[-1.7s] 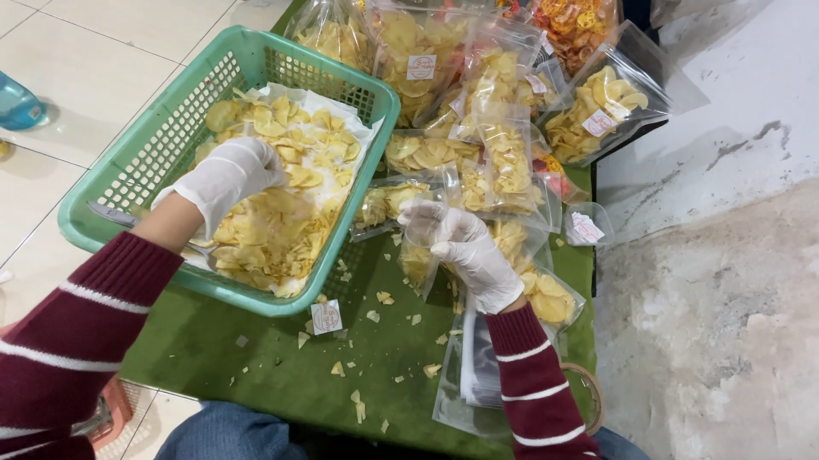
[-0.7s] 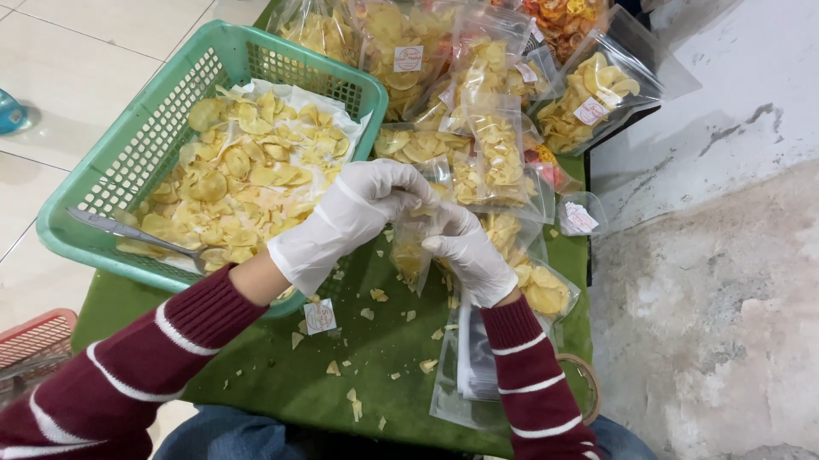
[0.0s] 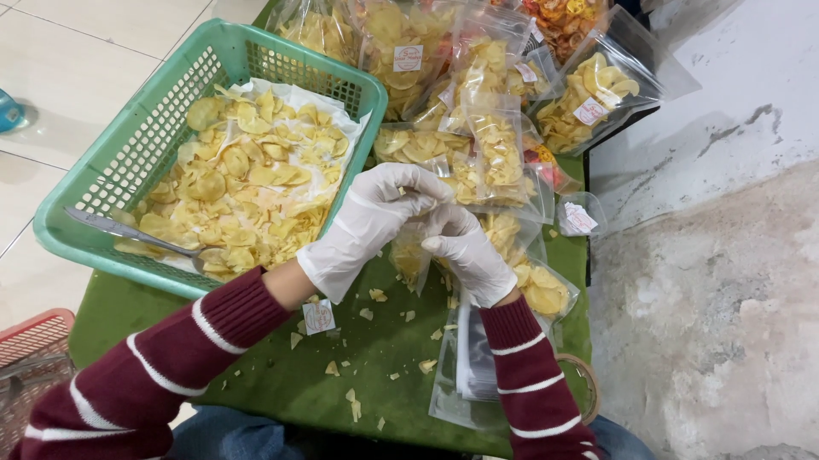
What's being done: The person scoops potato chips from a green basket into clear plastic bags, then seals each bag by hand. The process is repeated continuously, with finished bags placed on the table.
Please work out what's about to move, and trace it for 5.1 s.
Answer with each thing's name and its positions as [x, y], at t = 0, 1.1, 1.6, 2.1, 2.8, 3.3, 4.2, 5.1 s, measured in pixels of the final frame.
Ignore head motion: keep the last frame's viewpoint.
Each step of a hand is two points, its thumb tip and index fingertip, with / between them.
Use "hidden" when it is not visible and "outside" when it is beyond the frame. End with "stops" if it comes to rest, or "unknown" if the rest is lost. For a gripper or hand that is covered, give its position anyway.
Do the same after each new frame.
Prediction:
small handful of potato chips: hidden hidden hidden [286, 154] [403, 154] [407, 188] [414, 208] [409, 219]
left hand: [438, 192]/[445, 186] [379, 180]/[374, 181] [296, 190]/[296, 165] [275, 167]/[287, 152] [396, 146]/[406, 138] [409, 180]/[422, 172] [441, 176]/[450, 179] [423, 185]/[437, 158]
right hand: [423, 243]/[437, 238] [424, 243]/[434, 244] [416, 244]/[430, 239] [416, 247]/[430, 240] [415, 242]/[429, 242] [412, 244]/[433, 238] [413, 243]/[429, 234] [406, 241]/[427, 233]

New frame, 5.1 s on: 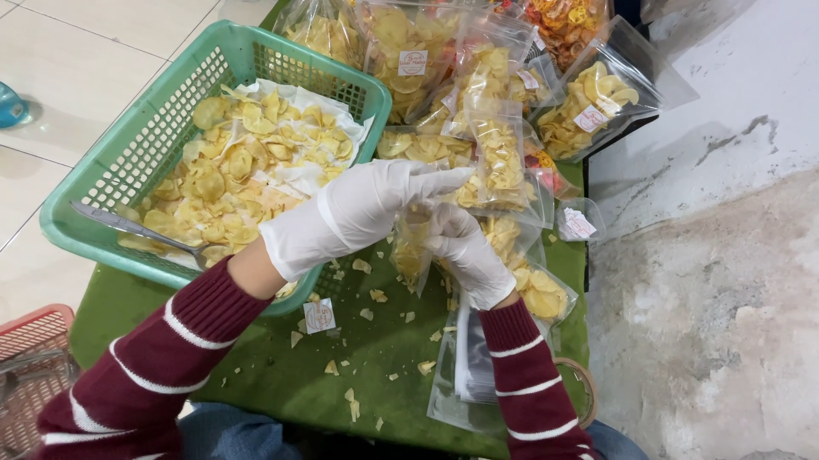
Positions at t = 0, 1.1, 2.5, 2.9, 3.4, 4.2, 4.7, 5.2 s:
small handful of potato chips: hidden hidden hidden [271, 149] [264, 115] [426, 201] [419, 202] [402, 199]
left hand: [429, 185]/[443, 159] [368, 165]/[399, 121] [285, 147]/[288, 126] [266, 177]/[277, 133] [260, 122]/[268, 118] [442, 178]/[448, 169] [396, 181]/[412, 175] [428, 199]/[430, 153]
right hand: [411, 239]/[431, 232] [446, 230]/[440, 234] [436, 226]/[435, 228] [434, 219]/[436, 223] [431, 217]/[437, 225] [434, 227]/[435, 229] [433, 221]/[431, 228] [446, 222]/[448, 225]

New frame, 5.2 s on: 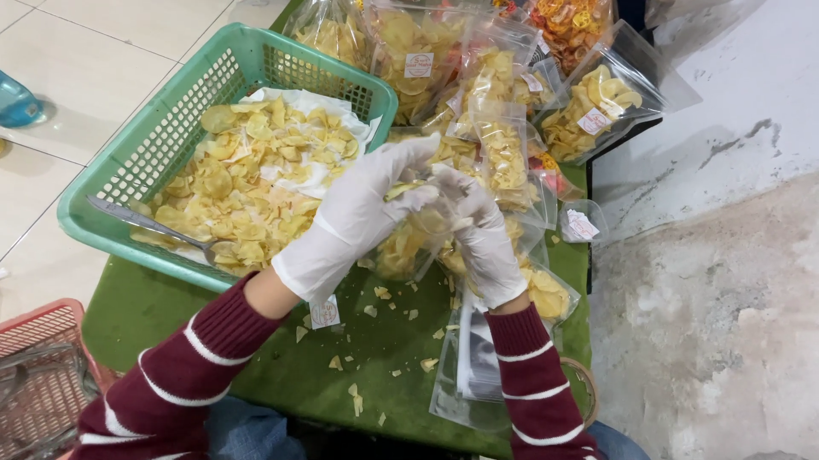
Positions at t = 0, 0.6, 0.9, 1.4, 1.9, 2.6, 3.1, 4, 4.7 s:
clear plastic zip bag: [412, 234] [414, 235] [429, 239] [423, 235] [424, 237] [423, 232] [421, 238] [414, 254] [409, 263]
left hand: [432, 196]/[435, 151] [419, 223]/[412, 151] [431, 261]/[407, 131] [443, 240]/[433, 177] [433, 218]/[432, 181] [444, 230]/[428, 156] [442, 220]/[437, 178] [418, 221]/[428, 213] [430, 224]/[435, 222]
right hand: [450, 218]/[452, 221] [440, 220]/[450, 224] [474, 214]/[470, 219] [445, 203]/[449, 178] [441, 208]/[453, 174] [440, 213]/[452, 194] [435, 206]/[452, 184] [521, 205]/[458, 206] [494, 242]/[440, 237]

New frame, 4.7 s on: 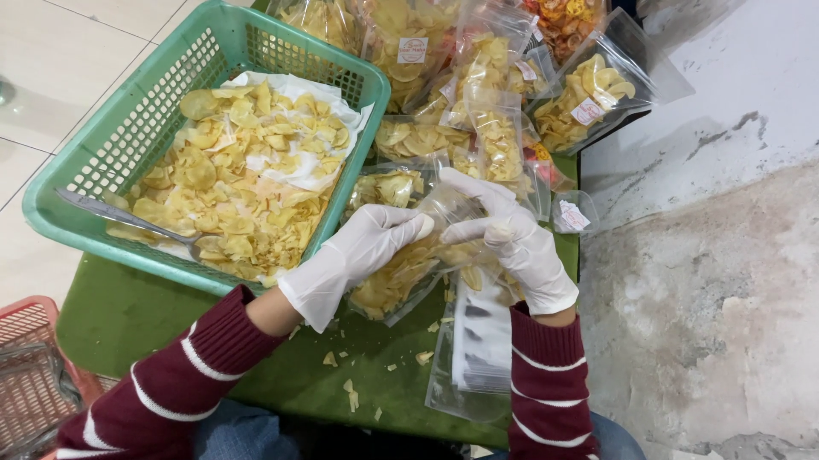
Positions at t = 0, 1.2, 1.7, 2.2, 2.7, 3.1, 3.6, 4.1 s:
clear plastic zip bag: [407, 258] [404, 259] [396, 261] [396, 263] [394, 266] [394, 263] [398, 259] [404, 226]
left hand: [428, 218]/[432, 215] [428, 211]/[436, 207] [420, 220]/[428, 215] [427, 217]/[438, 213] [426, 229]/[441, 231] [426, 220]/[441, 218] [426, 215]/[441, 214] [412, 178]/[418, 159]
right hand: [499, 239]/[439, 232] [483, 222]/[434, 189] [472, 239]/[413, 235] [487, 239]/[419, 224] [436, 280]/[414, 264] [438, 266]/[418, 253] [440, 265]/[428, 239] [438, 214]/[446, 208]

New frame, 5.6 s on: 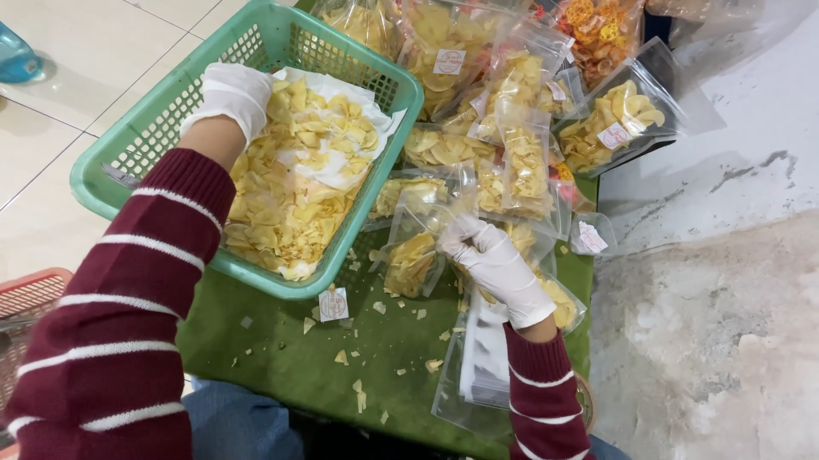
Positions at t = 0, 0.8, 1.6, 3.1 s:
few large potato chips: hidden [452, 143] [459, 206] [432, 205]
left hand: [249, 117]/[250, 104] [444, 140]/[452, 122] [442, 203]/[455, 185] [402, 200]/[405, 175]
right hand: [442, 237]/[440, 247] [445, 238]/[450, 249] [440, 244]/[439, 239] [453, 227]/[460, 227]

